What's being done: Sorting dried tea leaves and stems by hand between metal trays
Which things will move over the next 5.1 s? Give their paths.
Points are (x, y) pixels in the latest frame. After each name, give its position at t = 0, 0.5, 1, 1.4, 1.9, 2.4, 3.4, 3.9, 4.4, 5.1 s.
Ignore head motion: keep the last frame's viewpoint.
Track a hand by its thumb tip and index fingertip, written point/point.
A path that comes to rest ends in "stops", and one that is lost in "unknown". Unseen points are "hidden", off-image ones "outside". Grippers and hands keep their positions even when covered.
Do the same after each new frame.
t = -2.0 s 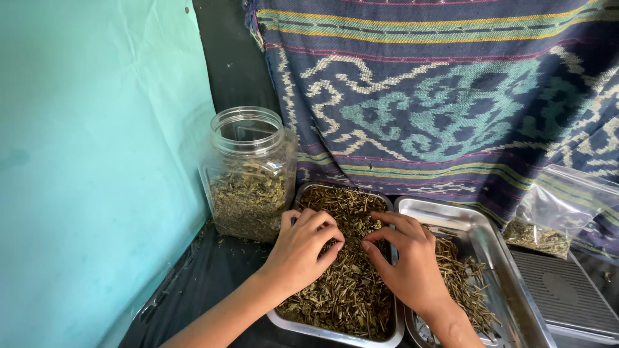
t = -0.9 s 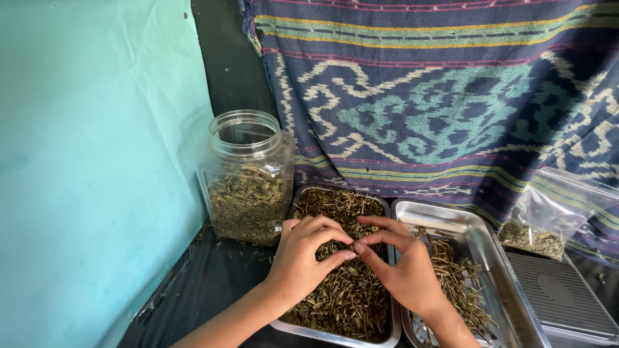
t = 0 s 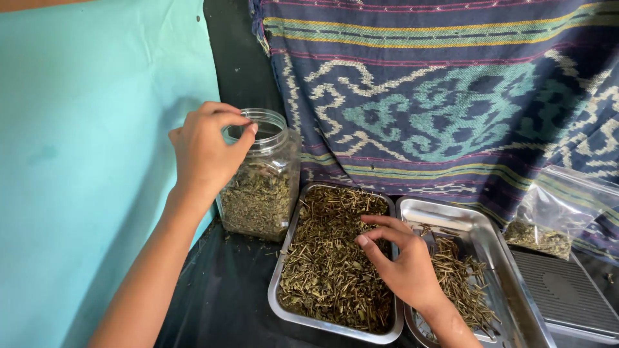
left hand: (251, 127)/(253, 127) (330, 205)/(328, 206) (331, 226)/(332, 226) (330, 224)/(331, 224) (344, 242)/(344, 235) (336, 233)/(338, 230) (350, 251)/(347, 248) (344, 243)/(341, 242) (342, 241)/(341, 240) (350, 253)/(347, 249)
right hand: (361, 241)/(357, 242) (362, 243)/(361, 239) (360, 259)/(359, 261) (340, 265)/(327, 252) (372, 234)/(371, 227) (410, 227)/(418, 229) (367, 246)/(366, 243) (379, 243)/(381, 242) (431, 235)/(427, 234) (369, 251)/(367, 248)

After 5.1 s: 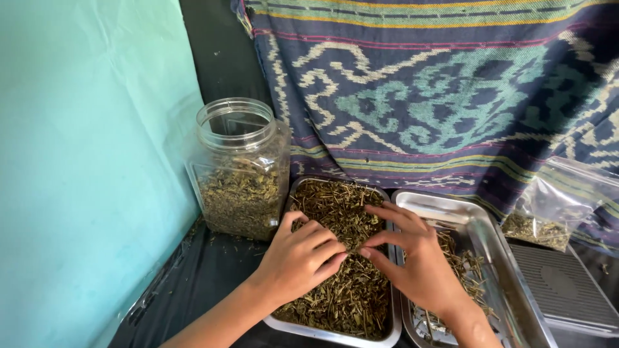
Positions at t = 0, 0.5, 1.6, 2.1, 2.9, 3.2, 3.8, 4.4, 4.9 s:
short brown tea stem: hidden hidden hidden hidden hidden hidden hidden (362, 254) (378, 243)
left hand: (345, 254)/(341, 251) (336, 241)/(335, 238) (336, 243)/(333, 243) (335, 242)/(334, 238) (344, 282)/(328, 266) (340, 276)/(329, 266) (342, 271)/(334, 265) (349, 273)/(341, 257) (335, 242)/(332, 239)
right hand: (364, 252)/(362, 250) (394, 248)/(389, 240) (366, 254)/(366, 247) (383, 241)/(379, 234) (399, 243)/(394, 239) (366, 259)/(363, 257) (395, 242)/(396, 231) (365, 259)/(362, 253) (390, 241)/(384, 241)

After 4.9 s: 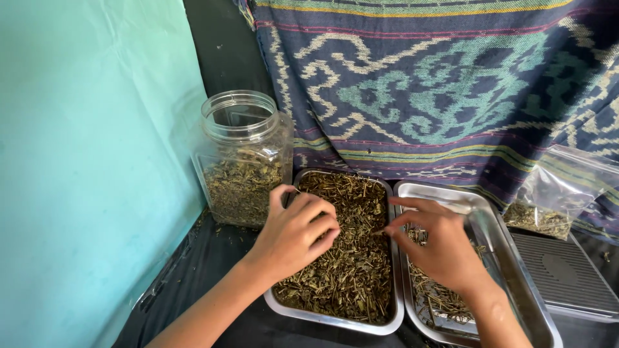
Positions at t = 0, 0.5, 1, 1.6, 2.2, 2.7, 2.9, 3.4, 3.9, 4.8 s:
curled green tea leaf: hidden hidden hidden hidden (351, 243) (341, 230) (341, 229) (352, 233) (344, 226) (351, 233)
left hand: (338, 231)/(335, 229) (336, 235)/(333, 234) (343, 243)/(331, 248) (335, 228)/(327, 231) (350, 250)/(347, 237) (341, 233)/(336, 229) (342, 233)/(336, 229) (354, 244)/(346, 232) (344, 231)/(338, 229) (348, 239)/(344, 233)
right hand: (392, 230)/(387, 230) (415, 227)/(424, 231) (361, 247)/(354, 242) (354, 257)/(352, 252) (358, 243)/(355, 240) (347, 269)/(347, 262) (354, 254)/(350, 252) (357, 240)/(354, 234) (357, 263)/(354, 261) (359, 240)/(357, 234)

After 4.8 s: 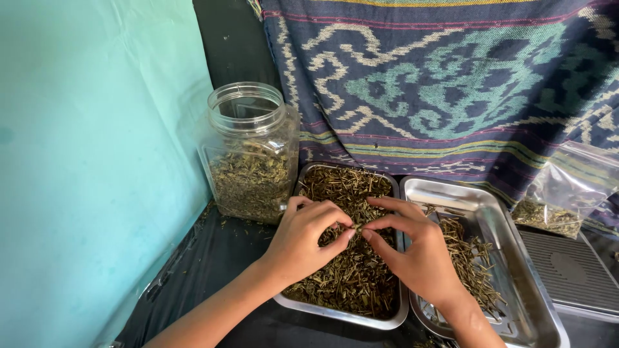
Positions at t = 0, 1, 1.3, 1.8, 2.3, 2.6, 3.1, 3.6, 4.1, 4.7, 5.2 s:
curled green tea leaf: (357, 227) (262, 101) (238, 95) hidden hidden hidden hidden hidden hidden hidden hidden
left hand: (354, 233)/(350, 226) (260, 106)/(256, 111) (239, 99)/(239, 105) (235, 106)/(233, 115) (320, 235)/(311, 242) (311, 243)/(292, 256) (311, 215)/(321, 214) (317, 229)/(324, 227) (342, 274)/(351, 219) (351, 235)/(352, 211) (341, 230)/(341, 229)
right hand: (365, 234)/(363, 228) (375, 229)/(372, 226) (375, 230)/(372, 224) (381, 225)/(376, 221) (390, 217)/(396, 229) (387, 219)/(393, 225) (386, 220)/(391, 225) (384, 221)/(390, 223) (381, 223)/(386, 228) (350, 291)/(340, 224) (368, 260)/(349, 233)

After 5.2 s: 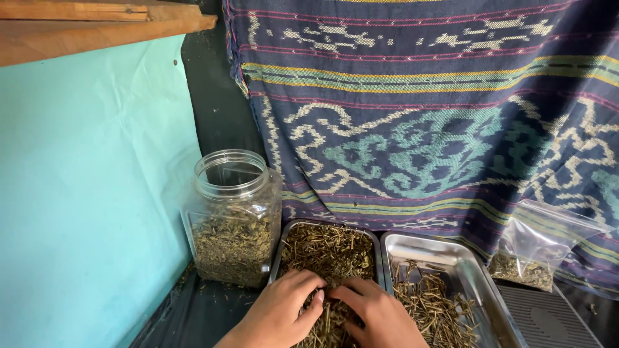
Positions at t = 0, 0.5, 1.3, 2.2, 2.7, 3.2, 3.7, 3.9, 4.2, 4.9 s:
small dried tea leaf fragment: hidden hidden hidden hidden hidden (348, 307) (345, 301) (329, 288) (244, 190) hidden
left hand: (322, 294)/(323, 291) (319, 289)/(324, 284) (314, 284)/(311, 286) (313, 285)/(312, 288) (326, 301)/(324, 289) (325, 299)/(324, 291) (347, 320)/(338, 300) (326, 293)/(325, 287) (237, 194)/(238, 194) (314, 273)/(315, 264)
right hand: (351, 324)/(331, 295) (355, 292)/(348, 284) (367, 293)/(375, 295) (373, 290)/(384, 294) (355, 318)/(357, 297) (354, 316)/(351, 307) (351, 309)/(348, 304) (350, 308)/(349, 303) (351, 305)/(349, 304) (351, 305)/(350, 281)

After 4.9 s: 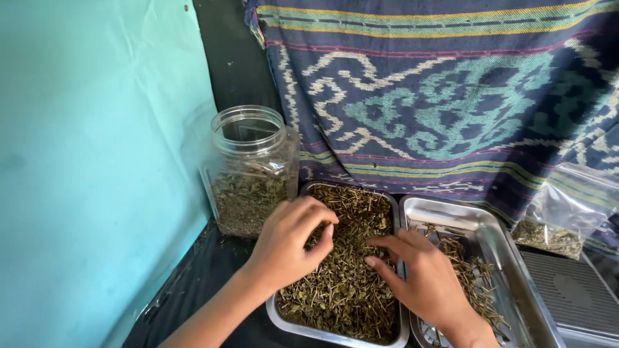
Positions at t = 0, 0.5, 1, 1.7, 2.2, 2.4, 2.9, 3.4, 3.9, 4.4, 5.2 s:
thin tan tea stem: hidden hidden hidden (358, 263) (360, 260) (360, 257) (428, 223) hidden hidden hidden hidden
thin pale tea stem: hidden hidden hidden hidden hidden hidden (344, 243) (361, 256) hidden hidden hidden
left hand: (333, 230)/(334, 221) (336, 245)/(336, 235) (323, 221)/(323, 220) (351, 261)/(352, 243) (356, 260)/(352, 255) (352, 257)/(351, 252) (340, 242)/(339, 244) (353, 256)/(351, 252) (347, 249)/(351, 240) (335, 238)/(340, 234) (336, 241)/(339, 241)
right hand: (368, 262)/(368, 240) (371, 275)/(354, 251) (375, 258)/(372, 251) (361, 273)/(364, 262) (363, 270)/(356, 260) (366, 266)/(360, 254) (435, 230)/(439, 228) (371, 262)/(368, 242) (406, 249)/(405, 250) (401, 240)/(429, 269) (375, 263)/(378, 258)

